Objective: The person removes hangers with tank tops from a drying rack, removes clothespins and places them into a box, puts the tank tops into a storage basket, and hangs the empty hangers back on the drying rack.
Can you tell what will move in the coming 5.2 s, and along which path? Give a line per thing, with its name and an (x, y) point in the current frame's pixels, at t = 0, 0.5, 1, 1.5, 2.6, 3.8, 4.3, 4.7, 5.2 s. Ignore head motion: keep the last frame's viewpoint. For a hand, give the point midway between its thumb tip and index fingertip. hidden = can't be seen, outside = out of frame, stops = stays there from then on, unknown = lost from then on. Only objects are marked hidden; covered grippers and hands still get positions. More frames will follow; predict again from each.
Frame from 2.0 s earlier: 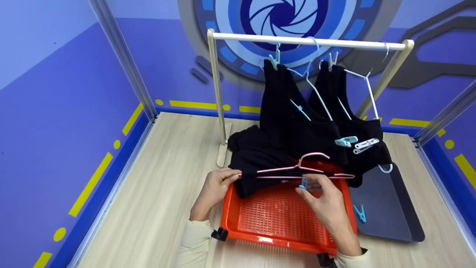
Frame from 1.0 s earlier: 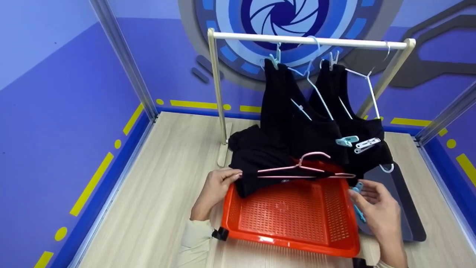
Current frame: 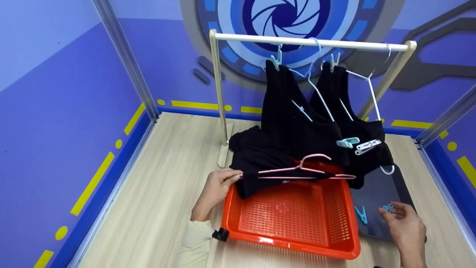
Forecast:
blue clothespin: (388, 208) (387, 212) (386, 217) (384, 219) (382, 220) stops
right hand: (389, 209) (389, 213) (389, 219) (386, 221) (385, 222) (387, 223) (386, 223) (386, 223) (389, 216)

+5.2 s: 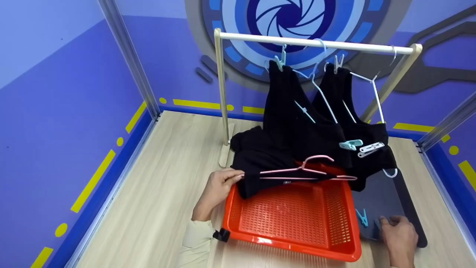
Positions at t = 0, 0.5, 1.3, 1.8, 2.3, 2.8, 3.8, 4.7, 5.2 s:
pink hanger: (302, 173) (302, 173) (302, 173) (302, 173) (302, 173) (302, 172) (300, 174) (303, 176) (311, 177)
right hand: (390, 219) (394, 204) (357, 184) (331, 176) (319, 173) (316, 173) (316, 177) (319, 179) (328, 179)

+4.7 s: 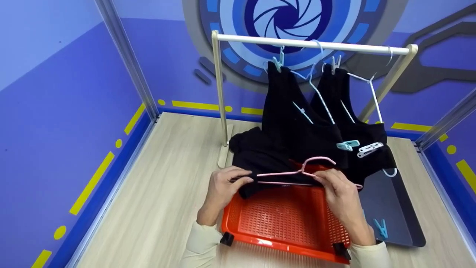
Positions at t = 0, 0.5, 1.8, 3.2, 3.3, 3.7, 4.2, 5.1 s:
pink hanger: (301, 176) (310, 177) (325, 175) (297, 180) (295, 180) (288, 177) (285, 177) (270, 169)
left hand: (254, 178) (248, 176) (239, 172) (257, 180) (256, 180) (250, 178) (247, 178) (233, 173)
right hand: (318, 179) (326, 179) (340, 180) (317, 183) (315, 183) (326, 184) (330, 186) (353, 183)

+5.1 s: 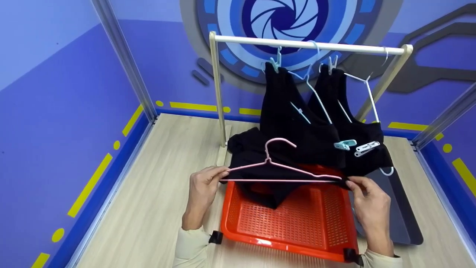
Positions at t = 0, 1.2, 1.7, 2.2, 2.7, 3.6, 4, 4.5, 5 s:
pink hanger: (269, 169) (273, 169) (275, 169) (276, 170) (276, 170) (269, 169) (260, 169) (243, 164) (228, 146)
left hand: (231, 173) (237, 175) (239, 175) (241, 176) (240, 176) (233, 179) (223, 183) (209, 185) (209, 183)
right hand: (350, 183) (320, 193) (317, 196) (315, 197) (313, 198) (311, 199) (311, 197) stops

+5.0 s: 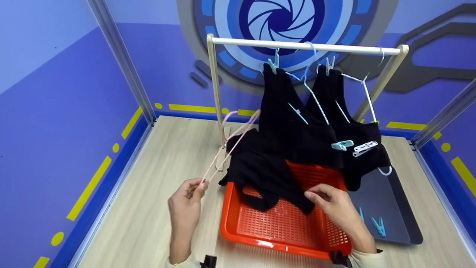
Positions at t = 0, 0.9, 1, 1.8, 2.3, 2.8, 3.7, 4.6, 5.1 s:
pink hanger: (227, 147) (239, 147) (239, 148) (235, 146) (232, 145) (231, 143) (236, 144) (239, 150) (239, 149)
black tank top: (261, 170) (261, 170) (261, 170) (255, 171) (254, 169) (254, 162) (261, 169) (257, 178) (257, 180)
left hand: (208, 184) (229, 187) (229, 188) (225, 185) (222, 185) (222, 185) (226, 186) (228, 188) (228, 189)
right hand: (308, 196) (280, 186) (275, 183) (252, 161) (256, 159) (263, 141) (276, 152) (258, 166) (255, 160)

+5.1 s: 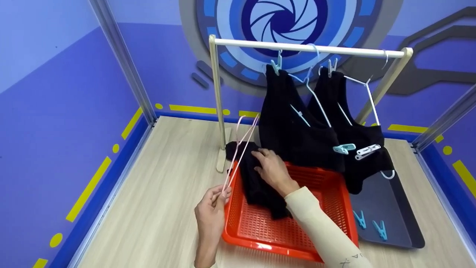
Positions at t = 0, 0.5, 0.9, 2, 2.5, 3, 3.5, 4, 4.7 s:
black tank top: (258, 182) (257, 180) (258, 171) (261, 192) (261, 195) (260, 192) (261, 197) (261, 199) (263, 203)
right hand: (256, 162) (257, 160) (266, 148) (259, 186) (256, 163) (261, 161) (266, 170) (260, 205) (283, 197)

